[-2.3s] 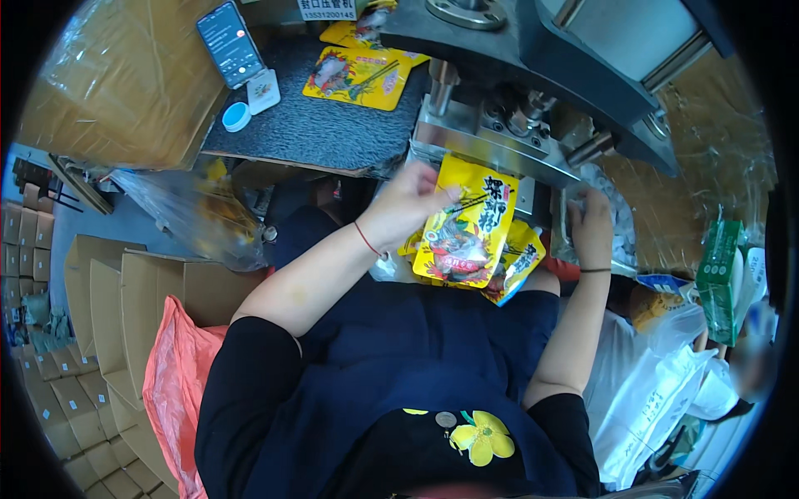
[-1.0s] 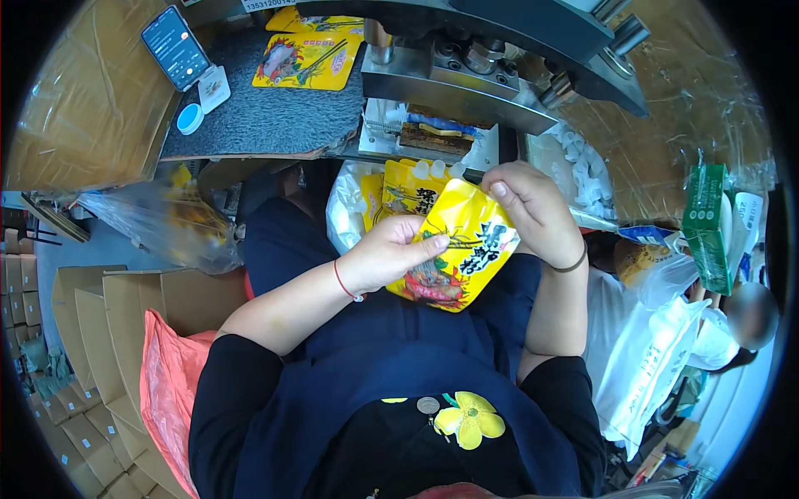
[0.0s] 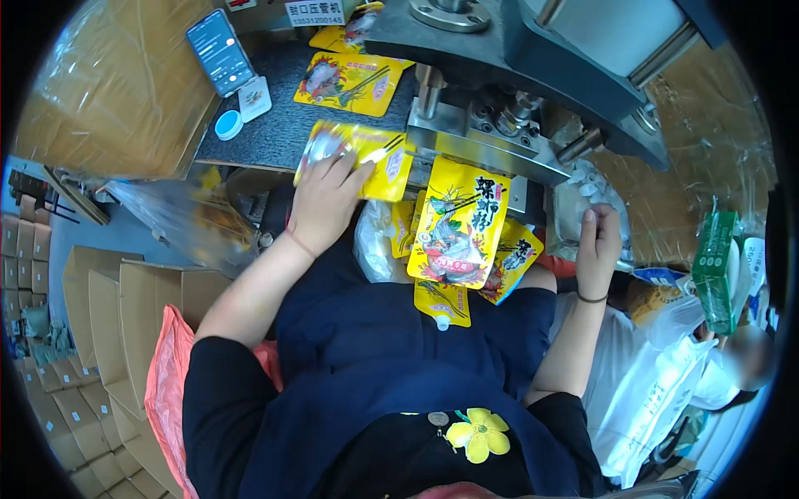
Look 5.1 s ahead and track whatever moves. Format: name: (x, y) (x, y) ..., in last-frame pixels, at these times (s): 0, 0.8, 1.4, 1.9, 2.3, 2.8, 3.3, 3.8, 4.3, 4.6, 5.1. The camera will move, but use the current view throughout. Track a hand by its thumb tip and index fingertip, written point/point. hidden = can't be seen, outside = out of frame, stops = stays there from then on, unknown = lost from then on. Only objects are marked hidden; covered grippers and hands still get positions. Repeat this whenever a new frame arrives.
yellow printed pouch: (357, 160) (476, 272) (460, 222) (464, 222) hidden hidden hidden hidden hidden hidden hidden
yellow printed pouch: (350, 82) (350, 82) (350, 82) (366, 137) (443, 221) (467, 241) (463, 220) (463, 220) hidden hidden hidden
yellow printed pouch: hidden hidden hidden (350, 82) (350, 82) (350, 82) (343, 84) (416, 209) (471, 265) (460, 223) (461, 223)
yellow printed pouch: hidden hidden hidden hidden hidden hidden hidden (349, 84) (349, 84) (349, 84) (359, 145)
white plastic spout: (589, 212) (511, 226) hidden hidden hidden hidden hidden hidden hidden hidden hidden
white plastic spout: hidden hidden hidden (590, 191) (501, 204) (489, 174) (482, 173) (476, 172) hidden hidden hidden
white plastic spout: hidden hidden hidden hidden hidden hidden (572, 204) (509, 217) (498, 207) hidden hidden
left hand: (361, 191)/(367, 161) (463, 266)/(471, 266) (456, 214)/(467, 201) (367, 157)/(369, 124) (423, 243)/(424, 234) (465, 254)/(480, 236) (359, 110)/(352, 80) (396, 229)/(398, 217) (468, 266)/(478, 257) (460, 209)/(471, 201) (370, 184)/(377, 147)
right hand: (590, 214)/(590, 211) (522, 213)/(517, 211) (568, 201)/(571, 186) (588, 208)/(593, 192) (504, 211)/(503, 197) (580, 206)/(585, 195) (575, 210)/(577, 196) (511, 223)/(510, 207) (554, 200)/(558, 186) (571, 219)/(577, 208) (584, 219)/(595, 200)

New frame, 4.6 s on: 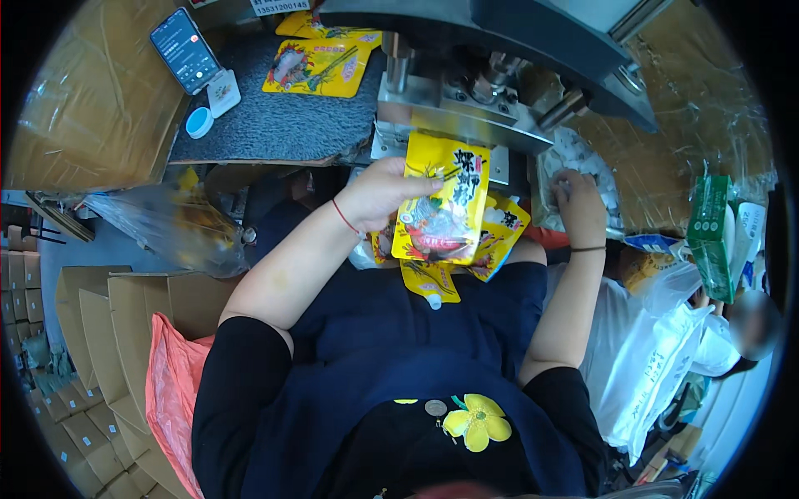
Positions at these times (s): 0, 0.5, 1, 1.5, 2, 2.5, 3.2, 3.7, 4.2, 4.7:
yellow printed pouch: (316, 67) (331, 129) (437, 228) (445, 193) (445, 199) hidden hidden hidden hidden hidden
yellow printed pouch: hidden (319, 67) (319, 67) (319, 67) (328, 95) (423, 205) (469, 263) (442, 198) (444, 199) (444, 218)
white plastic spout: hidden (577, 175) (463, 177) hidden hidden hidden hidden hidden hidden hidden
white plastic spout: hidden hidden hidden hidden (563, 182) (484, 184) (496, 203) (486, 189) (476, 176) (467, 164)
left hand: (441, 186)/(451, 176) (346, 168)/(349, 130) (430, 234)/(431, 228) (439, 195)/(454, 182) (345, 127)/(339, 92) (406, 224)/(405, 216) (460, 269)/(471, 262) (439, 196)/(451, 180) (444, 200)/(455, 185) (432, 239)/(445, 224)
right hand: (556, 189)/(562, 177) (570, 188)/(580, 169) (478, 177)/(479, 172) (554, 174)/(553, 158) (556, 183)/(565, 175) (488, 190)/(487, 179) (506, 205)/(496, 192) (512, 261)/(513, 252) (432, 273)/(429, 248) (420, 212)/(405, 204)

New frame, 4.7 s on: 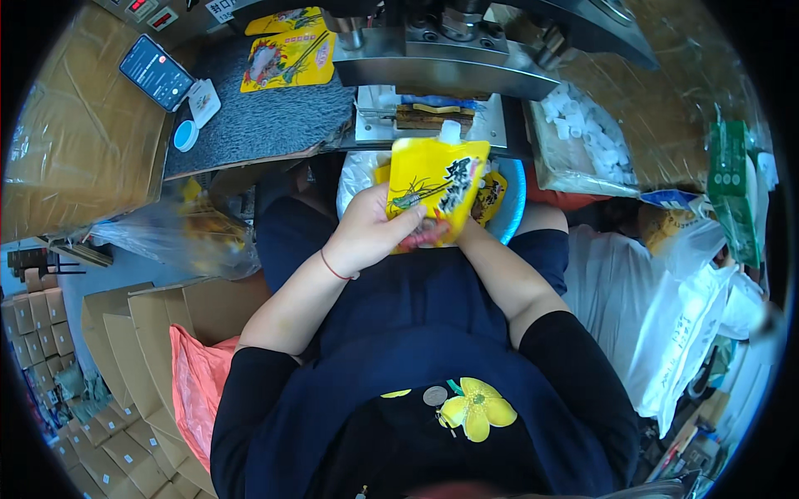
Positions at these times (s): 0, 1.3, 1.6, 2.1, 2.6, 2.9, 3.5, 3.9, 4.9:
yellow printed pouch: (434, 191) (447, 213) hidden hidden hidden hidden hidden hidden hidden
left hand: (424, 215)/(437, 198) (402, 229)/(400, 223) (472, 249)/(464, 242) (262, 225)/(268, 215) (462, 286)/(473, 258) (446, 222)/(447, 223) (453, 228)/(445, 221) (456, 216)/(461, 218) (454, 224)/(457, 214)
right hand: (417, 187)/(402, 181) (516, 179)/(501, 176) (532, 177)/(525, 179) (555, 199)/(556, 199) (440, 309)/(438, 305) (455, 224)/(453, 221) (465, 203)/(459, 207) (465, 224)/(470, 227) (452, 239)/(458, 235)

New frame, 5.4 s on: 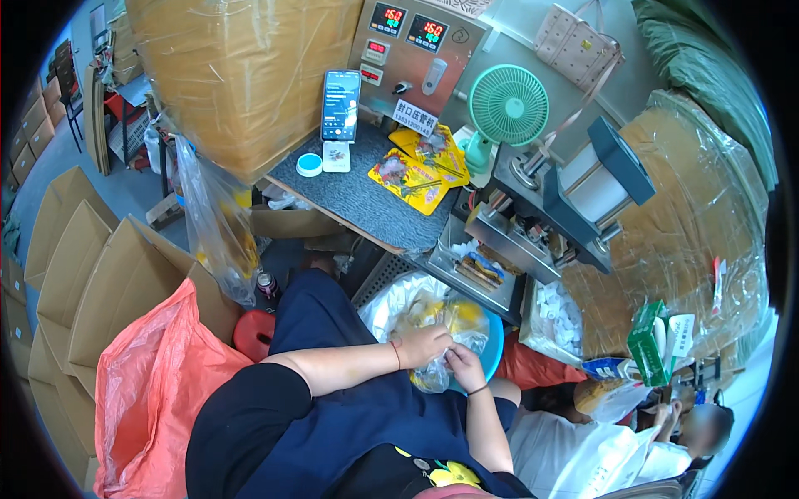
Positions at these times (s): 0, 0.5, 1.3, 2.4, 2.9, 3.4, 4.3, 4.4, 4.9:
clear plastic bag of yellow pouches: (443, 334) (443, 335) outside hidden hidden hidden hidden hidden hidden
clear plastic bag: hidden hidden (406, 317) (408, 315) (403, 327) (424, 339) stops
blue plastic basin: (437, 329) (437, 329) (422, 323) (441, 338) (441, 338) (441, 338) (433, 338) stops
left hand: (445, 353)/(446, 347) (425, 352)/(421, 348) (374, 278)/(366, 278) (402, 325)/(395, 316) (375, 279)/(375, 281) (389, 278)/(402, 270) (361, 309)/(368, 293) (368, 311)/(377, 293) (351, 364)/(357, 362)
right hand: (445, 352)/(440, 343) (435, 353)/(438, 346) outside (395, 337)/(400, 339) (472, 339)/(473, 340) (512, 361)/(510, 354) (490, 389)/(497, 374) (485, 388)/(493, 370) (442, 415)/(445, 412)

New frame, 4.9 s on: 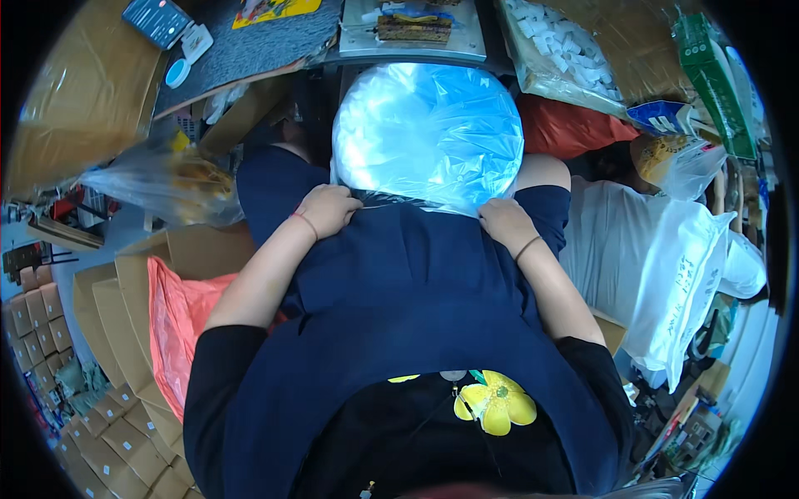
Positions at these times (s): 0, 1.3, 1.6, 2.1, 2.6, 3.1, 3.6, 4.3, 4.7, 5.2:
yellow printed pouch: (276, 9) (276, 9) (276, 9) (276, 9) (305, 55) (378, 46) (447, 100) (415, 75) stops
yellow printed pouch: hidden hidden hidden hidden (302, 23) (287, 31) (287, 31) (287, 31) (308, 50) (418, 82)
white plastic spout: hidden hidden hidden hidden (542, 56) (569, 37) (478, 51) hidden hidden hidden
white plastic spout: hidden hidden hidden hidden hidden hidden hidden (502, 77) (501, 78) (441, 40)
clear plastic bag: (427, 138) (411, 111) (425, 110) (410, 107) stops
blue plastic basin: (427, 137) (411, 102) (426, 99) (398, 90) stops
gray perforated plastic crate: hidden (398, 164) (393, 147) hidden hidden hidden hidden hidden hidden hidden
left hand: (352, 209)/(358, 203) (354, 160)/(358, 152) (343, 96)/(333, 96) (327, 154)/(322, 141) (314, 74)/(302, 35) (346, 57)/(362, 52) (436, 111)/(449, 121) (411, 68)/(422, 62) (299, 74)/(300, 53) (416, 104)/(431, 115)
right hand: (483, 219)/(485, 214) (456, 172)/(459, 149) (435, 142)/(431, 129) (485, 171)/(481, 163) (548, 67)/(546, 50) (570, 42)/(571, 34) (485, 49)/(475, 42) (503, 80)/(505, 69) (502, 70)/(498, 68) (448, 33)/(447, 35)

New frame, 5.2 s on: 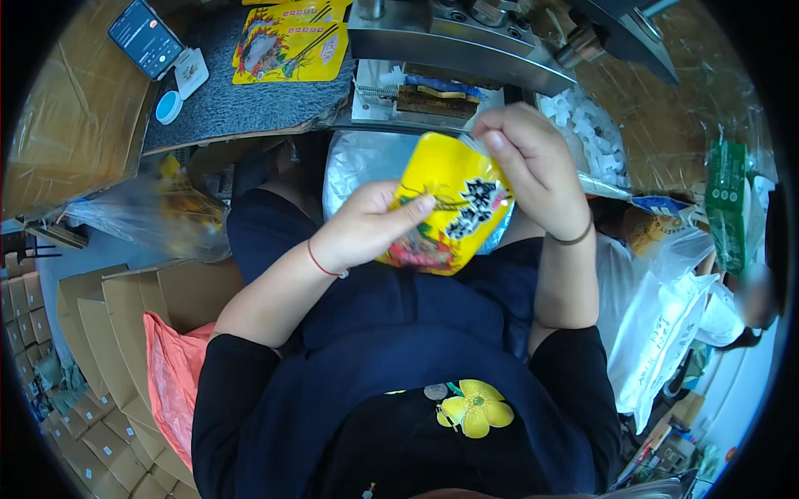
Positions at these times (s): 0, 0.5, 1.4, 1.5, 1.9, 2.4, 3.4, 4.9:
yellow printed pouch: (447, 205) (455, 211) (438, 157) (438, 157) (438, 157) hidden hidden hidden
yellow printed pouch: (291, 54) (291, 54) (331, 120) (369, 146) (461, 218) (421, 154) hidden hidden
yellow printed pouch: (292, 15) (292, 15) (292, 15) (292, 15) (292, 15) (292, 15) (448, 227) hidden
yellow printed pouch: hidden hidden hidden hidden hidden hidden (285, 33) (437, 203)
white plastic spout: hidden hidden (525, 138) (479, 152) (503, 155) hidden hidden hidden
left hand: (435, 204)/(445, 208) (449, 223)/(463, 209) (319, 149)/(323, 130) (358, 167)/(359, 155) (455, 219)/(466, 212) (391, 101)/(379, 88) (444, 212)/(456, 207) (427, 206)/(431, 204)
right hand: (486, 137)/(482, 134) (549, 124)/(546, 110) (537, 151)/(537, 140) (505, 151)/(500, 141) (512, 148)/(503, 146) (558, 133)/(558, 116) (494, 153)/(485, 153) (478, 139)/(473, 132)

